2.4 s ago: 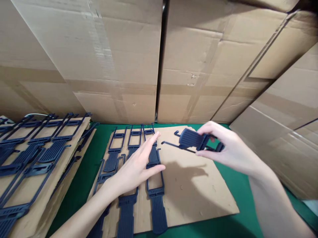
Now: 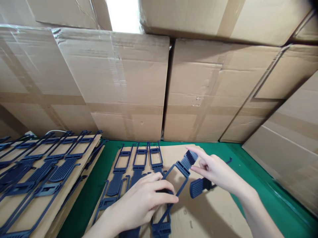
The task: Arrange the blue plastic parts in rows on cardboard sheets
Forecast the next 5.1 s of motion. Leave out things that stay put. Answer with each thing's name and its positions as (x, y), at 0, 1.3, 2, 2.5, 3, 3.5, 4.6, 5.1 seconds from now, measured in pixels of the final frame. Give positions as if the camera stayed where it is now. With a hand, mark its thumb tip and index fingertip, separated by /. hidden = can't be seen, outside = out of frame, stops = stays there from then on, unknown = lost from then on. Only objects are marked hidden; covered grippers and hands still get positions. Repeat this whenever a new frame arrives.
small blue plastic frame with ribbed paddle: (176, 178) (171, 157) (165, 160) (164, 165) (172, 158) (187, 157) (178, 162) (174, 160)
long blue plastic frame with ribbed paddle: (211, 181) (210, 173) (217, 186) (214, 203) (225, 201) (225, 190) (205, 191) (202, 193)
left hand: (156, 199)/(178, 203) (160, 167)/(161, 165) (150, 160)/(149, 155) (147, 156)/(145, 158) (151, 160)/(152, 149) (156, 166)/(159, 164) (159, 175)/(165, 173) (163, 205)/(172, 198)
right hand: (194, 167)/(187, 148) (193, 160)/(194, 149) (192, 169)/(194, 168) (189, 194)/(201, 193) (193, 176)/(207, 186) (201, 166)/(213, 178) (185, 183)/(184, 169) (182, 180)/(180, 166)

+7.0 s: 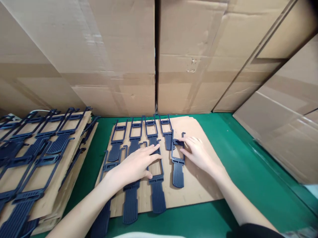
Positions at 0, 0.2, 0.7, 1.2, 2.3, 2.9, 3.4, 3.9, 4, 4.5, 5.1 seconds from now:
long blue plastic frame with ribbed paddle: (177, 157) (180, 168) (175, 177) (175, 178) (174, 184) (176, 185) (178, 181) (179, 176) (179, 175) (177, 171) (176, 170)
right hand: (182, 148)/(179, 142) (183, 152)/(178, 151) (177, 159)/(172, 157) (179, 161)/(175, 159) (177, 166)/(174, 163) (177, 166)/(172, 164) (178, 164)/(172, 162) (179, 160)/(174, 158) (179, 159)/(173, 156) (179, 159)/(173, 153) (176, 162)/(173, 152)

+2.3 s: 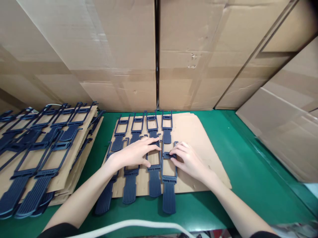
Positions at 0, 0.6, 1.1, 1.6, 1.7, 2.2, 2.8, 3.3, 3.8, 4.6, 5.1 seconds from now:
long blue plastic frame with ribbed paddle: (169, 173) (171, 174) (173, 171) (174, 167) (174, 166) (173, 162) (172, 162) (172, 161) (172, 161) (174, 166) (174, 166)
left hand: (148, 165)/(161, 151) (149, 165)/(161, 150) (149, 165)/(161, 150) (149, 164)/(161, 150) (149, 164)/(161, 150) (149, 164)/(161, 150) (149, 164)/(161, 150) (149, 164)/(161, 150) (149, 164)/(161, 151) (178, 164)/(186, 142) (193, 212)/(204, 185)
right hand: (173, 158)/(171, 156) (173, 158)/(168, 156) (174, 156)/(169, 154) (176, 152)/(171, 150) (176, 152)/(170, 149) (176, 152)/(171, 146) (173, 154)/(170, 145) (174, 155)/(171, 145) (174, 155)/(171, 145) (194, 135)/(168, 135) (245, 209)/(185, 182)

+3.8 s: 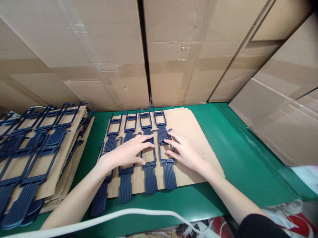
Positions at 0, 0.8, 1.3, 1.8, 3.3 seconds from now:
left hand: (144, 162)/(155, 148) (171, 160)/(178, 137) (185, 206)/(195, 179) (52, 233)/(45, 208) (87, 198)/(88, 181)
right hand: (168, 151)/(165, 141) (185, 130)/(160, 131) (232, 200)/(176, 178) (260, 190)/(255, 177) (221, 165)/(218, 162)

